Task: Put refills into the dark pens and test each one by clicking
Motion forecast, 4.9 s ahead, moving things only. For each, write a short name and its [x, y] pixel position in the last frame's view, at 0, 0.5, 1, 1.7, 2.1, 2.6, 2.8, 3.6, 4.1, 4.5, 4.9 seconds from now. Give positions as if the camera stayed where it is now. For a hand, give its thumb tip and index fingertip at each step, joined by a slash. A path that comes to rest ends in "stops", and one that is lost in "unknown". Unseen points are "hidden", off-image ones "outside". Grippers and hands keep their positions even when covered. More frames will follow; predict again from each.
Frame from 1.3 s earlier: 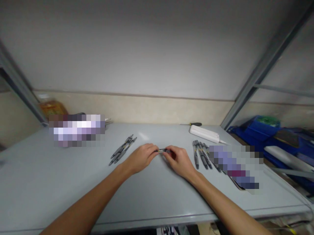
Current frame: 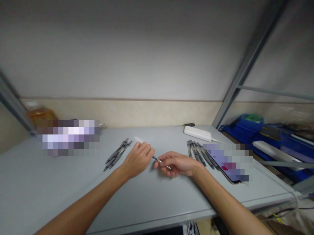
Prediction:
dark click pen: [159, 161] [161, 158] [159, 155] [158, 151] [154, 145] [156, 143] [157, 141] [153, 139] [153, 136] [154, 136] [157, 140]
right hand: [160, 166]/[157, 168] [156, 163]/[157, 167] [160, 152]/[159, 153] [160, 150]/[160, 150] [157, 147]/[158, 145] [163, 143]/[162, 144] [164, 141]/[164, 139] [169, 139]/[169, 134] [174, 134]/[173, 130] [173, 135]/[172, 131] [167, 141]/[166, 136]

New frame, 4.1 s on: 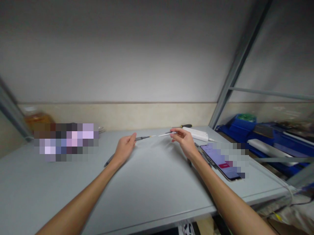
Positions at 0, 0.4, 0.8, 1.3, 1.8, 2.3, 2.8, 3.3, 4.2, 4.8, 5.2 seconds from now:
dark click pen: [151, 136] [152, 137] [155, 141] [155, 141] [156, 141] [157, 142] [157, 143] [161, 146] [185, 147] [186, 145] [184, 144]
left hand: [136, 134]/[132, 146] [137, 134]/[133, 146] [144, 138]/[141, 148] [146, 141]/[146, 142] [146, 141]/[145, 142] [147, 142]/[146, 143] [148, 142]/[146, 145] [150, 147]/[152, 150] [158, 158]/[159, 161] [156, 159]/[156, 163] [156, 159]/[156, 163]
right hand: [171, 134]/[170, 131] [170, 135]/[169, 131] [164, 141]/[164, 137] [164, 138]/[163, 140] [164, 140]/[163, 140] [162, 144]/[162, 142] [163, 142]/[163, 146] [166, 142]/[170, 150] [195, 125]/[196, 135] [194, 126]/[196, 135] [188, 126]/[185, 129]

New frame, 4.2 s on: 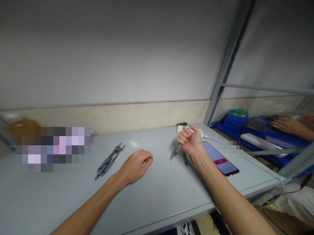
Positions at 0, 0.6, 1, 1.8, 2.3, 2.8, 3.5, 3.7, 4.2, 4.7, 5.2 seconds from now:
dark click pen: hidden hidden hidden hidden hidden hidden [152, 156] [151, 154] [153, 147] [153, 154] [154, 154]
left hand: [152, 160]/[154, 162] [151, 160]/[151, 165] [151, 160]/[151, 165] [151, 162]/[150, 167] [150, 160]/[150, 164] [128, 154]/[130, 152] [147, 157]/[151, 156] [148, 157]/[149, 155] [144, 148]/[146, 147] [148, 153]/[148, 159] [149, 154]/[148, 160]
right hand: [189, 124]/[190, 133] [188, 124]/[189, 134] [182, 125]/[178, 128] [177, 146]/[174, 142] [177, 146]/[169, 140] [164, 151]/[159, 147] [156, 157]/[152, 153] [156, 152]/[155, 153] [155, 153]/[155, 151] [156, 155]/[157, 155] [156, 152]/[158, 153]

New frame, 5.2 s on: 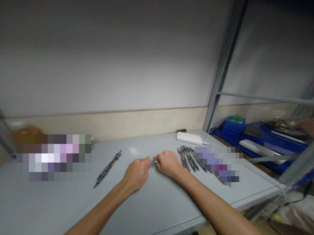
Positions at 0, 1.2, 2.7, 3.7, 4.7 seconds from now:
dark click pen: [154, 161] [154, 161] [154, 155] [151, 149] [148, 147]
left hand: [149, 161]/[149, 167] [152, 156]/[149, 172] [151, 156]/[150, 156] [140, 148]/[139, 152] [133, 143]/[130, 158]
right hand: [156, 158]/[159, 160] [152, 153]/[157, 158] [157, 152]/[160, 153] [158, 148]/[157, 146] [163, 140]/[162, 141]

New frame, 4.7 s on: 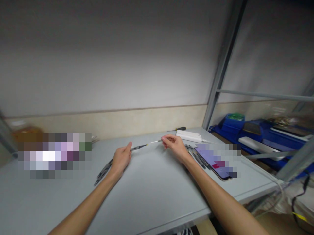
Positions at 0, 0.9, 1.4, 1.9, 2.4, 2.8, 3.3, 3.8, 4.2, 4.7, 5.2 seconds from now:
dark click pen: [147, 145] [147, 146] [148, 151] [152, 149] [150, 147] [150, 149] [150, 147] [151, 150] stops
left hand: [132, 142]/[129, 156] [132, 143]/[129, 157] [137, 145]/[133, 160] [142, 149]/[141, 150] [140, 147]/[139, 148] [141, 148]/[140, 150] [139, 147]/[137, 152] [140, 150]/[140, 151] [145, 150]/[142, 155] [145, 154]/[141, 162] [142, 154]/[142, 160]
right hand: [162, 138]/[161, 140] [161, 139]/[162, 141] [155, 146]/[158, 152] [159, 140]/[157, 143] [159, 140]/[159, 149] [159, 143]/[157, 142] [157, 146]/[158, 150] [160, 146]/[163, 154] [158, 142]/[160, 151] [157, 145]/[159, 152] [158, 145]/[162, 153]

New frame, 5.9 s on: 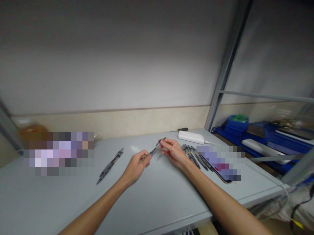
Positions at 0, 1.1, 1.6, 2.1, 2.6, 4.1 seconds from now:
dark click pen: [155, 149] [177, 151] [178, 151] [178, 148] [171, 150] hidden
left hand: [152, 156]/[149, 162] [153, 161]/[150, 166] [152, 162]/[150, 167] [152, 162]/[151, 167] [151, 163]/[150, 168] [130, 159]/[132, 153]
right hand: [161, 141]/[161, 144] [183, 131]/[185, 140] [185, 132]/[187, 141] [184, 131]/[183, 138] [166, 141]/[165, 143] [169, 148]/[170, 143]

